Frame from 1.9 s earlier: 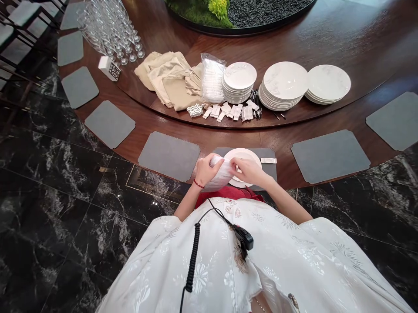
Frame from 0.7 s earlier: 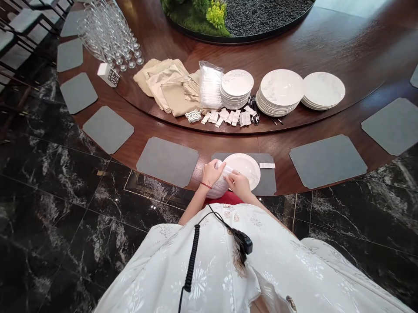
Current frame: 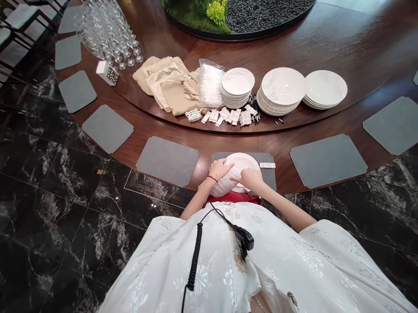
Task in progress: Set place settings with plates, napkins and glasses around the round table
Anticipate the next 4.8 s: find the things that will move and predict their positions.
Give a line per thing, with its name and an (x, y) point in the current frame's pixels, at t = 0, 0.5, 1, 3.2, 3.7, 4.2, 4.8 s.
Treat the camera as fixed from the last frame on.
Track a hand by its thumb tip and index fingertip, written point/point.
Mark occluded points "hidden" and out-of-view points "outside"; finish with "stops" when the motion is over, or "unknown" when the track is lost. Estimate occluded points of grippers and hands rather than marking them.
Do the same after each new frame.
clear bag of slim paper packets: (224, 181) (226, 182) (228, 184) (218, 182) (223, 181) (210, 178) (213, 176)
left hand: (234, 164)/(229, 167) (238, 167)/(231, 168) (241, 171)/(234, 172) (223, 189)/(210, 195) (232, 202)/(216, 199) (230, 184)/(215, 185) (223, 184)/(218, 182)
right hand: (229, 177)/(243, 179) (236, 181)/(251, 188) (239, 181)/(254, 190) unknown

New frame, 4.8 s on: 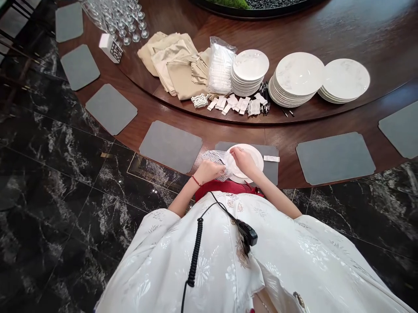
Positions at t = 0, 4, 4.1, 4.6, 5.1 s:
clear bag of slim paper packets: (216, 164) (199, 163) (199, 163) (200, 159) (200, 157)
black chopsticks: hidden (266, 110) (266, 111) (264, 142) (264, 169)
left hand: (225, 172)/(220, 171) (201, 163)/(189, 160) (202, 162)/(189, 159) (203, 161)/(191, 156) (203, 159)/(191, 154)
right hand: (235, 153)/(230, 154) (263, 117)/(265, 118) (263, 119)/(264, 119) (259, 159)/(259, 161) (257, 181)/(257, 182)

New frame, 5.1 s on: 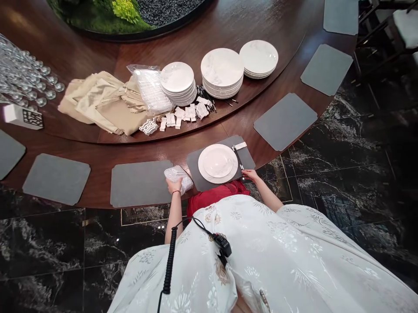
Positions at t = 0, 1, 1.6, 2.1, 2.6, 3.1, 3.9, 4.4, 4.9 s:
clear bag of slim paper packets: (179, 178) (178, 177) (178, 178) (180, 179) (188, 173) stops
slim white paper packet: hidden hidden hidden hidden hidden hidden (183, 173) (238, 155) (248, 163)
left hand: (182, 178)/(168, 179) (181, 177)/(168, 178) (181, 177)/(169, 180) (178, 176)/(172, 177) (177, 175)/(181, 173) (178, 178)/(181, 173) (175, 179)/(177, 174) (171, 176)/(174, 175) (173, 179)/(176, 177)
right hand: (240, 171)/(241, 172) (241, 168)/(243, 167) (241, 168)/(243, 167) (254, 157)/(252, 158) (199, 167)/(197, 169) (189, 174)/(190, 174) (191, 171)/(191, 172) (244, 158)/(246, 157) (251, 167)/(251, 163)

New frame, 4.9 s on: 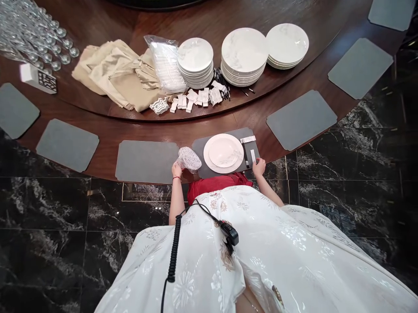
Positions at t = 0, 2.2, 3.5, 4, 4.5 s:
clear bag of slim paper packets: (189, 158) (142, 113) (134, 83) (132, 81) (127, 84)
left hand: (177, 162)/(179, 161) (130, 106)/(132, 101) (148, 97)/(151, 100) (144, 92)/(149, 94) (102, 78)/(112, 73)
right hand: (256, 162)/(256, 159) (217, 139)/(215, 140) unknown

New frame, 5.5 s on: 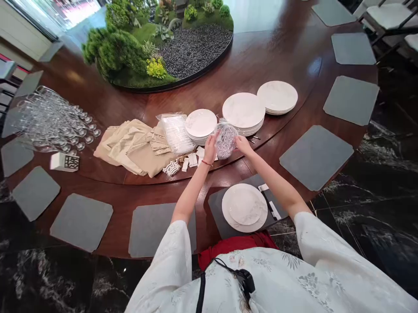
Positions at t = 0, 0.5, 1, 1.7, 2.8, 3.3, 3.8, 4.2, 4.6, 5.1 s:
clear bag of slim paper packets: (225, 141) (222, 125) (221, 120) (278, 115) (273, 118) (274, 122) stops
clear bag of wet wipes: (176, 133) (176, 133) (176, 133) (176, 133) hidden (172, 130) (188, 183) (208, 250) (207, 255) (200, 257)
left hand: (213, 133)/(219, 133) (220, 121)/(222, 125) (223, 134)/(225, 133) (277, 131)/(282, 127) unknown
right hand: (232, 135)/(231, 140) (226, 113)/(224, 119) unknown

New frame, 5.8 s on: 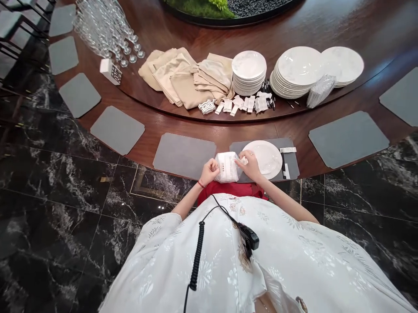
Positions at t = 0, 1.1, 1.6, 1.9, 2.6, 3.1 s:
clear bag of wet wipes: (227, 167) (228, 165) (216, 165) (214, 166) (215, 165) (216, 163)
white wet wipe packet: hidden (251, 130) (239, 172) stops
left hand: (222, 170)/(212, 169) (212, 167)/(212, 170) (200, 167)/(196, 172) (199, 169)/(195, 173) (199, 169)/(195, 171) (200, 166)/(196, 169)
right hand: (234, 160)/(240, 165) (245, 127)/(240, 125) (235, 170)/(238, 170) unknown

